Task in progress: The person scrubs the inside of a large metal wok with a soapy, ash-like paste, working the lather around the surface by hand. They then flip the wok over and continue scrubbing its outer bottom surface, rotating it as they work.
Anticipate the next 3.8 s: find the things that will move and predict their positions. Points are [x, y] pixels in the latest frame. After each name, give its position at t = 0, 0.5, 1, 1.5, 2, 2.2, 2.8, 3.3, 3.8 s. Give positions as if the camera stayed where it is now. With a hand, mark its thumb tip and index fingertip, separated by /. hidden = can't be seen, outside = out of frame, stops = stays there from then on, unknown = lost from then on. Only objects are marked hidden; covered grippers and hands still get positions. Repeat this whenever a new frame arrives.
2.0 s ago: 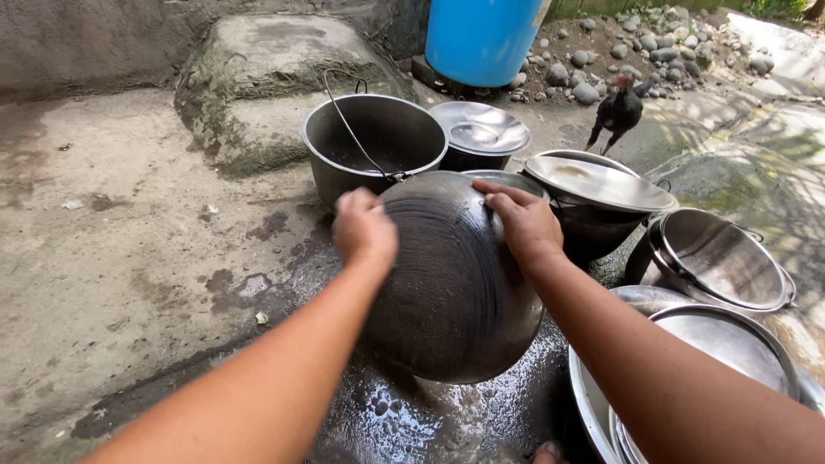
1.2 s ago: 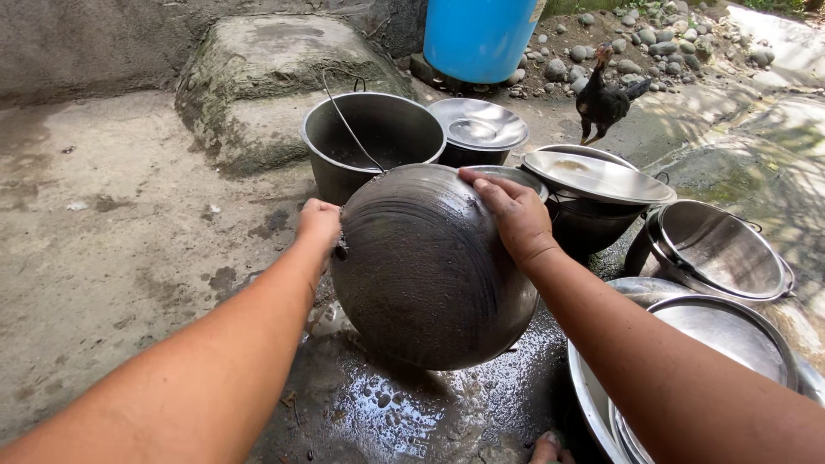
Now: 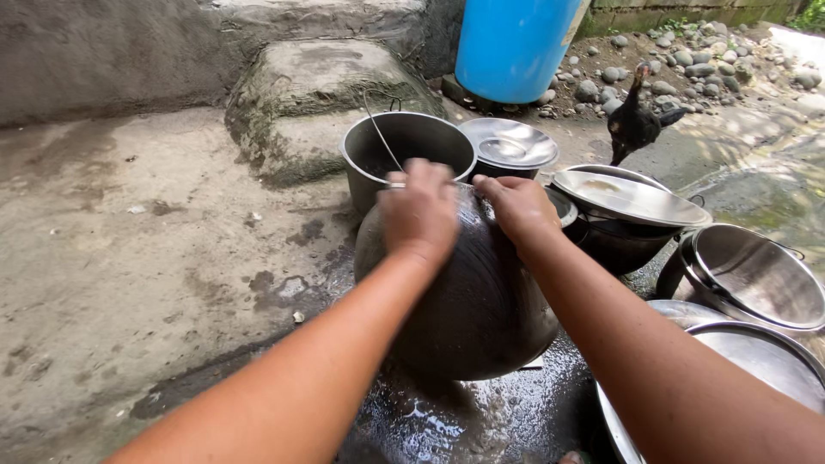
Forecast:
large soot-blackened metal wok: [458, 281] [475, 279] [484, 281] stops
left hand: [446, 193]/[444, 189] [502, 228]/[498, 219] [459, 242]/[458, 239] [447, 251]/[445, 249] [422, 260]/[421, 262] [499, 275]/[499, 276] [488, 257]/[485, 255] [500, 237]/[501, 234] [462, 231]/[460, 232]
right hand: [481, 186]/[490, 195] [496, 193]/[507, 193] [511, 196]/[522, 198] [516, 198]/[527, 203] [518, 201]/[533, 208] stops

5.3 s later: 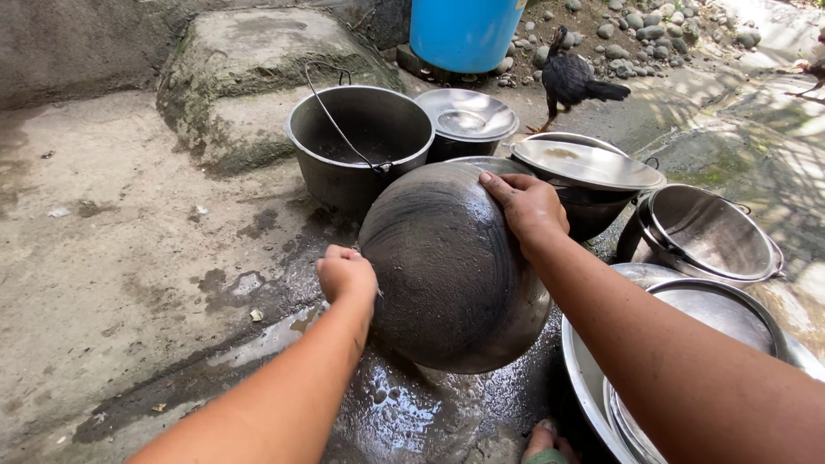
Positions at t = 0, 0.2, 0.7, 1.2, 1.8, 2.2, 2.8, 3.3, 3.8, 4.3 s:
large soot-blackened metal wok: [454, 267] [451, 266] [453, 268] [456, 267] [454, 269] [453, 268] [445, 258] [449, 263] [474, 278] [436, 284]
left hand: [360, 249]/[363, 248] [425, 218]/[426, 215] [394, 210]/[398, 211] [376, 218]/[378, 220] [377, 231]/[379, 235] [452, 248]/[455, 242] [470, 292]/[490, 283] [442, 325]/[461, 322] [381, 256]/[378, 254] [408, 249]/[410, 244]
right hand: [481, 176]/[501, 184] [475, 175]/[492, 182] [478, 176]/[495, 183] [481, 175]/[496, 183] [483, 175]/[501, 183] [481, 175]/[494, 183] [470, 172]/[476, 176] [480, 174]/[487, 178] [522, 191]/[528, 205] [514, 213]/[511, 239]

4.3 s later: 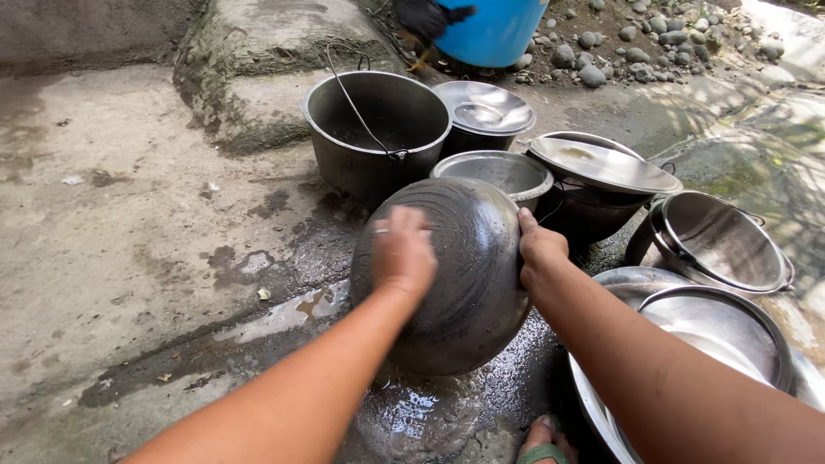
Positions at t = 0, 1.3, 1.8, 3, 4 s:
left hand: [417, 240]/[419, 234] [364, 245]/[371, 248] [364, 231]/[368, 231] [408, 221]/[410, 221] [369, 266]/[369, 264]
right hand: [525, 210]/[519, 236] [478, 226]/[531, 228] [486, 227]/[534, 228] stops

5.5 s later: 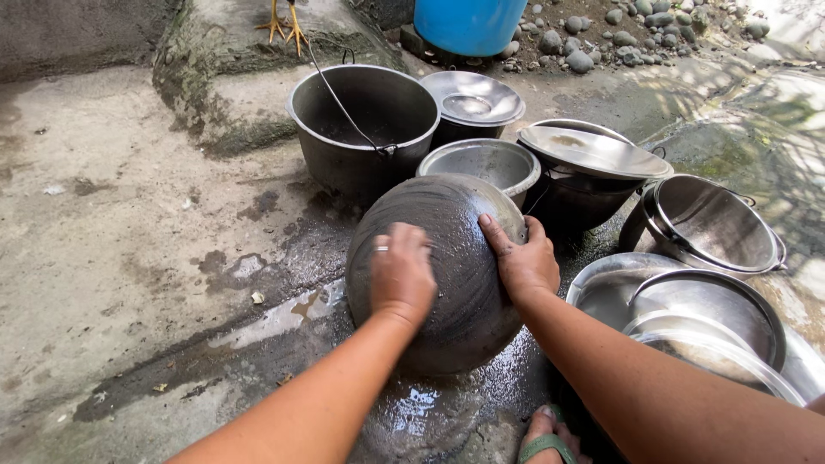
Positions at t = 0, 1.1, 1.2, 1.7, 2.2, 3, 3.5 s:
left hand: [415, 253]/[416, 245] [449, 245]/[448, 239] [408, 235]/[407, 228] [448, 223]/[450, 216] [441, 207]/[439, 200] [378, 198]/[377, 194] [362, 230]/[357, 224]

